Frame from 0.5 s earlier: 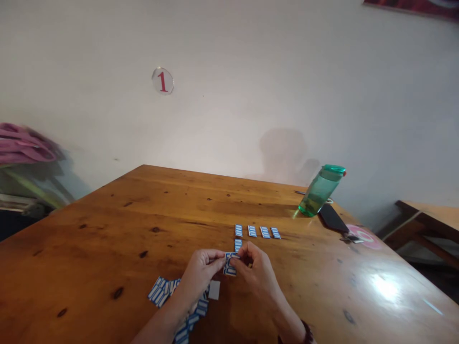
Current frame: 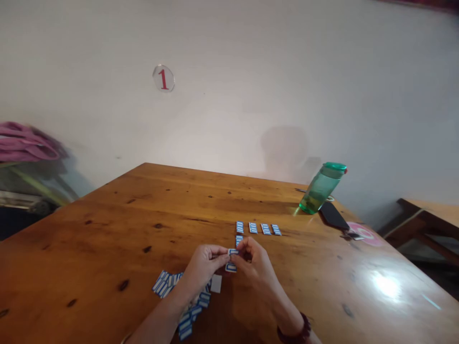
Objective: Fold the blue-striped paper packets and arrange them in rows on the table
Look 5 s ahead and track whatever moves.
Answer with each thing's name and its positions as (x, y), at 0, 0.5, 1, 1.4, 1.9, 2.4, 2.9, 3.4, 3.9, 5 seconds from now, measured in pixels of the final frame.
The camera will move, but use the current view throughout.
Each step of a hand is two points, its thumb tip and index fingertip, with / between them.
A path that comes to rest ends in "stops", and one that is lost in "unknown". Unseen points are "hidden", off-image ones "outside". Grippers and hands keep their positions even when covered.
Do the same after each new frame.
stack of blue-striped paper packets: (232, 260) (186, 225) (167, 217) (161, 215) (151, 214) (181, 221) stops
left hand: (237, 256)/(239, 257) (187, 226)/(185, 224) (166, 222)/(164, 218) (161, 219)/(157, 216) (153, 220)/(148, 214) (178, 225)/(177, 221) stops
right hand: (232, 255)/(237, 253) (220, 270)/(208, 272) (189, 288)/(174, 285) (163, 282)/(160, 273) (168, 268)/(166, 270) (204, 248)/(208, 260) (211, 246)/(208, 246) (191, 286)/(179, 283) (203, 252)/(198, 258) (194, 268)/(185, 269)

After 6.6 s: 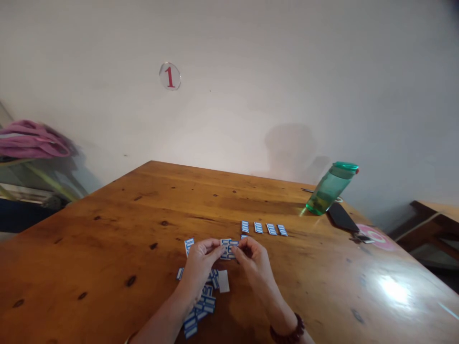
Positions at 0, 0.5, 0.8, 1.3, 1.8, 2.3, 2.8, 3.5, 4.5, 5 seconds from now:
stack of blue-striped paper packets: (228, 249) (229, 251) (230, 251) (230, 252) (230, 251) (231, 250) (231, 251) (206, 231) (184, 221) (187, 221)
left hand: (229, 247)/(230, 248) (231, 246)/(229, 252) (234, 247)/(233, 252) (232, 248)/(229, 253) (231, 247)/(229, 253) (232, 247)/(232, 254) (233, 247)/(232, 253) (208, 232)/(205, 233) (187, 223)/(181, 223) (189, 223)/(183, 224)
right hand: (232, 246)/(237, 253) (232, 247)/(237, 254) (232, 246)/(237, 254) (231, 247)/(234, 254) (231, 247)/(234, 254) (233, 246)/(237, 253) (231, 247)/(235, 253) (228, 255)/(218, 250) (204, 272)/(193, 266) (203, 272)/(195, 274)

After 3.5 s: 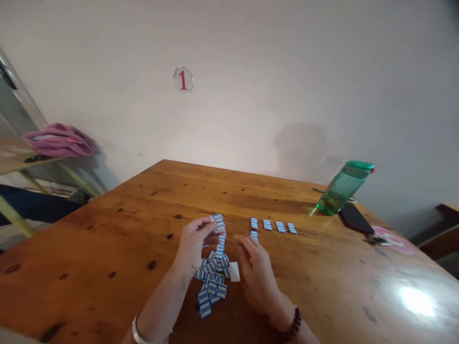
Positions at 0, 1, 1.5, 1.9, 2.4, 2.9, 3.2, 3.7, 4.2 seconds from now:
stack of blue-striped paper packets: (218, 224) (198, 214) (201, 214) (224, 227) (241, 236) (243, 240) (244, 240) (246, 243) (248, 243)
left hand: (220, 225)/(217, 226) (200, 216)/(195, 216) (202, 216)/(197, 217) (225, 225)/(221, 226) (245, 234)/(244, 237) (246, 237)/(242, 242) (248, 239)/(245, 242) (249, 241)/(243, 245) (245, 238)/(243, 245)
right hand: (238, 248)/(228, 242) (216, 262)/(205, 257) (214, 262)/(207, 264) (250, 233)/(250, 237) (259, 233)/(261, 240) (251, 236)/(255, 243) (250, 237)/(253, 244) (247, 238)/(248, 245) (250, 237)/(251, 245)

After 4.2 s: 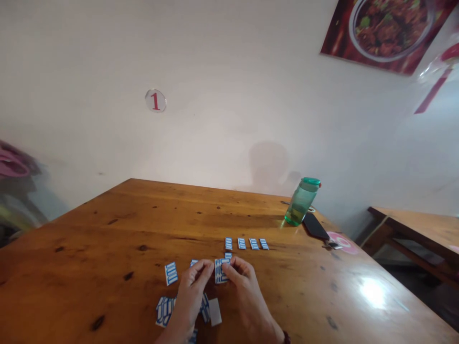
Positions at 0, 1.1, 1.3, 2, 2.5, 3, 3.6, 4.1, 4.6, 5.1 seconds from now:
stack of blue-striped paper packets: (221, 271) (221, 271) (220, 272) (221, 271) (220, 269) (183, 247) (162, 241) (164, 241) (163, 242) (177, 246)
left hand: (217, 265)/(216, 273) (219, 267)/(219, 273) (220, 266)/(219, 274) (220, 273)/(215, 272) (222, 269)/(215, 273) (185, 249)/(176, 248) (163, 242)/(156, 243) (164, 242)/(158, 244) (164, 242)/(157, 244) (178, 248)/(169, 251)
right hand: (222, 264)/(224, 273) (222, 265)/(222, 272) (223, 265)/(222, 272) (222, 264)/(224, 272) (220, 267)/(221, 274) (213, 275)/(207, 275) (197, 300)/(186, 304) (189, 309)/(173, 314) (175, 310)/(175, 300) (188, 295)/(184, 288)

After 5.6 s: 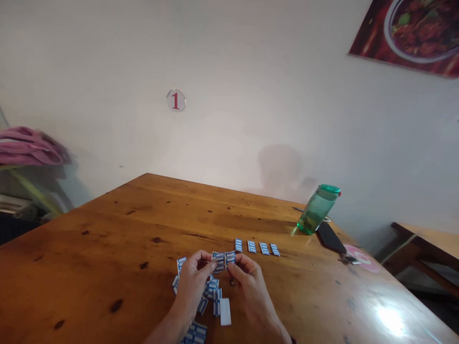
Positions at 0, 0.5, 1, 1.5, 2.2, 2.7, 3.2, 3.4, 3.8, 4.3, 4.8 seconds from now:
stack of blue-striped paper packets: (219, 261) (222, 262) (226, 263) (230, 268) (225, 268) (225, 268) (229, 265) (229, 265) (229, 267) (229, 268) (235, 262)
left hand: (217, 261)/(213, 264) (222, 262)/(216, 265) (224, 263)/(223, 267) (226, 268)/(222, 271) (229, 263)/(229, 268) (230, 266)/(227, 268) (227, 264)/(221, 269) (227, 264)/(222, 270) (228, 265)/(222, 271) (230, 267)/(223, 270) (220, 263)/(221, 263)
right hand: (228, 262)/(228, 266) (228, 259)/(230, 266) (236, 253)/(234, 262) (240, 255)/(242, 265) (231, 264)/(232, 268) (231, 262)/(234, 264) (226, 266)/(225, 266) (228, 266)/(227, 263) (230, 266)/(230, 266) (227, 267)/(229, 268) (235, 264)/(237, 270)

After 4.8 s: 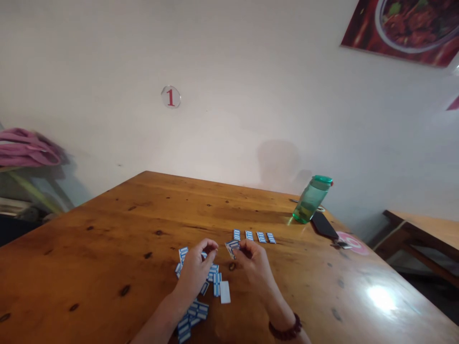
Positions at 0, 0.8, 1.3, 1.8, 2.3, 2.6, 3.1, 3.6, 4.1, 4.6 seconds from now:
stack of blue-striped paper packets: (232, 248) (236, 266) (237, 266) (235, 265) (228, 260) (228, 257) (228, 267) (231, 261) (253, 250) (249, 249)
left hand: (218, 250)/(219, 250) (221, 282)/(228, 257) (222, 285)/(228, 258) (221, 271)/(226, 252) (225, 260)/(224, 261) (225, 258)/(223, 258) (225, 265)/(230, 270) (230, 265)/(228, 267) (215, 247)/(215, 244) (208, 241)/(209, 240)
right hand: (232, 250)/(234, 256) (244, 268)/(236, 269) (241, 268)/(235, 269) (242, 268)/(235, 268) (226, 269)/(229, 270) (228, 263)/(230, 270) (232, 265)/(231, 270) (233, 258)/(237, 264) (253, 249)/(256, 256) (252, 249)/(255, 254)

